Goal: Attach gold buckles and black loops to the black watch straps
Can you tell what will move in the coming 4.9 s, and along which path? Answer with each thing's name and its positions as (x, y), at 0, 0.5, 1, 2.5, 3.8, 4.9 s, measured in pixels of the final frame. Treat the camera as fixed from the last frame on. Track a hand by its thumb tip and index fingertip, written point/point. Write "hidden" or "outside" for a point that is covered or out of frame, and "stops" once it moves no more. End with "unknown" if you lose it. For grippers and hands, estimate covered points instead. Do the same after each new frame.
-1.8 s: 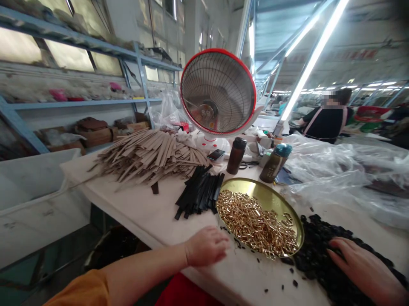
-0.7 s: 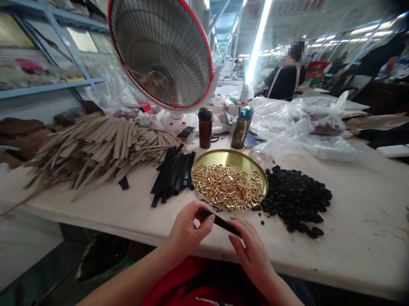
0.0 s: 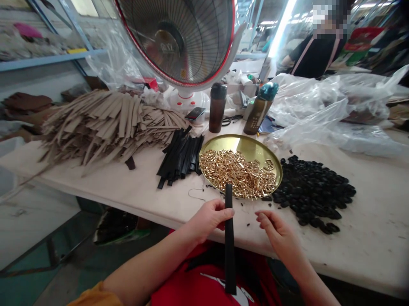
black watch strap: (229, 238) (228, 215) (231, 241) (242, 223) (238, 228) (233, 219)
left hand: (236, 212)/(228, 214) (225, 200)/(221, 201) (242, 234)/(248, 237) (243, 226)/(242, 236) (236, 231)/(239, 238) (234, 221)/(233, 229)
right hand: (260, 216)/(256, 215) (240, 247)/(237, 259) (272, 230)/(264, 224) (258, 218)/(257, 214) (242, 226)/(241, 225) (254, 208)/(249, 201)

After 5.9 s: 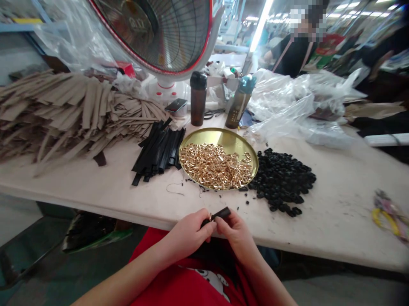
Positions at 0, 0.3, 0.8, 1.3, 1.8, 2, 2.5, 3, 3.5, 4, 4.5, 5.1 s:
black watch strap: (208, 220) (216, 223) (210, 219) (212, 211) (216, 218) (215, 217) (209, 219) (209, 222) (214, 227) (214, 232) (215, 239) (216, 249)
gold buckle: (212, 218) (211, 219) hidden hidden hidden hidden (209, 216) (218, 220) (230, 218) (231, 232) (233, 238) (234, 250)
small black loop: hidden hidden (258, 196) (226, 206) (227, 213) (225, 214) (214, 218) hidden hidden hidden hidden hidden
left hand: (216, 224)/(210, 231) (220, 226)/(216, 221) (218, 221)/(215, 229) (220, 211)/(218, 219) (222, 219)/(225, 227) (222, 218)/(224, 225) (209, 224)/(214, 210) (215, 224)/(211, 222) (214, 236)/(216, 232) (215, 240)/(217, 238) (216, 246)/(219, 239) (215, 257)/(222, 245)
right hand: (216, 218)/(217, 221) (221, 227)/(218, 229) (260, 196)/(258, 198) (229, 202)/(224, 207) (228, 211)/(219, 211) (230, 212)/(223, 208) (220, 219)/(220, 222) (218, 226)/(216, 225) (221, 220)/(227, 216) (219, 229)/(221, 228) (221, 237)/(220, 238) (221, 250)/(221, 251)

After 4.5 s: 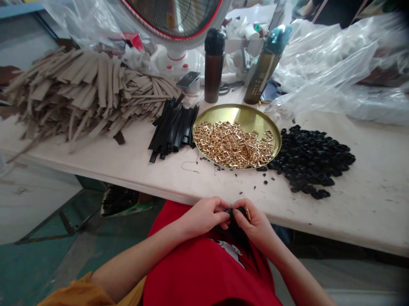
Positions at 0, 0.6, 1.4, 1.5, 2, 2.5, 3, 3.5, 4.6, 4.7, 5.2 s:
black watch strap: (229, 212) (229, 221) (221, 265) (222, 272) (219, 282) (222, 280) (220, 260) (221, 261) (216, 171) stops
gold buckle: (247, 212) (247, 223) (240, 266) (242, 273) (239, 283) (241, 282) (236, 270) hidden (243, 176) stops
left hand: (229, 218)/(232, 212) (228, 227)/(235, 218) (218, 274)/(212, 279) (217, 280)/(211, 288) (216, 294)/(213, 292) (218, 286)/(213, 299) (220, 270)/(214, 278) (216, 267)/(213, 275) (166, 130)/(165, 130) (171, 136)/(171, 130) (208, 194)/(213, 186)
right hand: (234, 211)/(233, 212) (234, 222)/(234, 223) (227, 262)/(226, 264) (225, 270)/(225, 272) (225, 277)/(225, 277) (230, 275)/(226, 275) (225, 261)/(218, 252) (228, 258)/(221, 243) (251, 185)/(248, 180) (253, 184)/(253, 180) (248, 180)/(249, 175)

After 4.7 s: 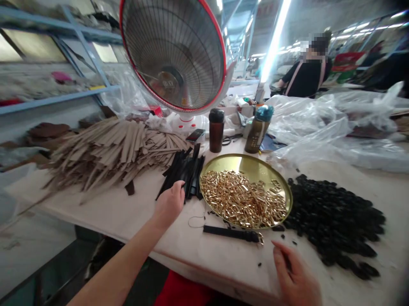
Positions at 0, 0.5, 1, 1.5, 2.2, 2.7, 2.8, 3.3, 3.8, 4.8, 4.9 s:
black watch strap: hidden (240, 250) (240, 289) (251, 305) (231, 239) (255, 238) (259, 238) (242, 265) (244, 278) (237, 234) (236, 235)
black watch strap: hidden (237, 270) (240, 254) hidden hidden hidden hidden hidden hidden hidden hidden
small black loop: hidden hidden hidden hidden hidden (291, 231) (287, 237) (265, 258) hidden hidden hidden
left hand: (182, 191)/(182, 184) (222, 270)/(227, 257) (234, 255)/(233, 266) (200, 196)/(202, 191) (243, 231)/(245, 243) (261, 242)/(260, 249) (264, 241)/(264, 252) (244, 267)/(248, 282) (241, 281)/(242, 303) (238, 236)/(239, 247) (237, 237)/(237, 247)
right hand: (275, 254)/(273, 246) (267, 250)/(267, 239) (242, 268)/(239, 265) (248, 268)/(251, 274) (306, 237)/(305, 237) (294, 231)/(293, 237) (294, 236)/(291, 237) (270, 257)/(267, 252) (263, 276)/(267, 275) (272, 216)/(271, 216) (264, 208)/(265, 208)

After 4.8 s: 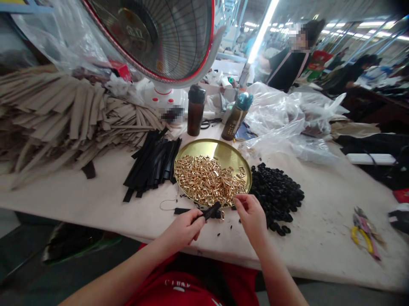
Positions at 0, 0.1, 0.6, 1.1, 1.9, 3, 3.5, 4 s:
black watch strap: (203, 217) (203, 218) (193, 221) (189, 214) (201, 222) (205, 225) (206, 222) (209, 231)
gold buckle: hidden hidden hidden (227, 200) (216, 218) (215, 227) (218, 222) hidden
left hand: (204, 219)/(204, 227) (203, 220)/(202, 227) (195, 225)/(194, 232) (196, 216)/(196, 217) (218, 224)/(217, 220) (213, 233)/(211, 230) (214, 227)/(214, 225) (213, 234)/(211, 233)
right hand: (234, 201)/(233, 200) (229, 193)/(229, 193) (225, 191)/(226, 193) (226, 197)/(227, 202) (219, 219)/(220, 214) (218, 228)/(219, 220) (220, 223)/(218, 215) (217, 233)/(215, 235)

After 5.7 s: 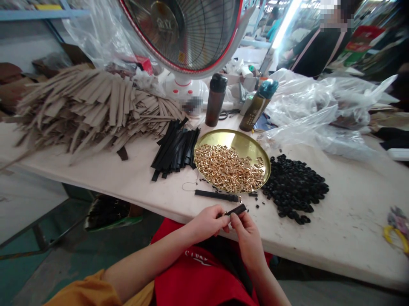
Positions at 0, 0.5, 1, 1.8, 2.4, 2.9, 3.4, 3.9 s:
gold buckle: (229, 216) (227, 218) (224, 215) (227, 221) (233, 222) (232, 224) (230, 214) hidden
left hand: (231, 219)/(227, 224) (233, 223)/(226, 226) (234, 220)/(224, 221) (227, 220)/(223, 222) (231, 221)/(227, 227) (229, 225)/(227, 231) (232, 217)/(225, 222) (238, 210)/(239, 213)
right hand: (233, 215)/(231, 219) (235, 224)/(232, 219) (230, 221)/(228, 214) (231, 221)/(229, 216) (236, 218)/(235, 223) (235, 220)/(235, 228) (235, 217)/(233, 221) (267, 191)/(267, 192)

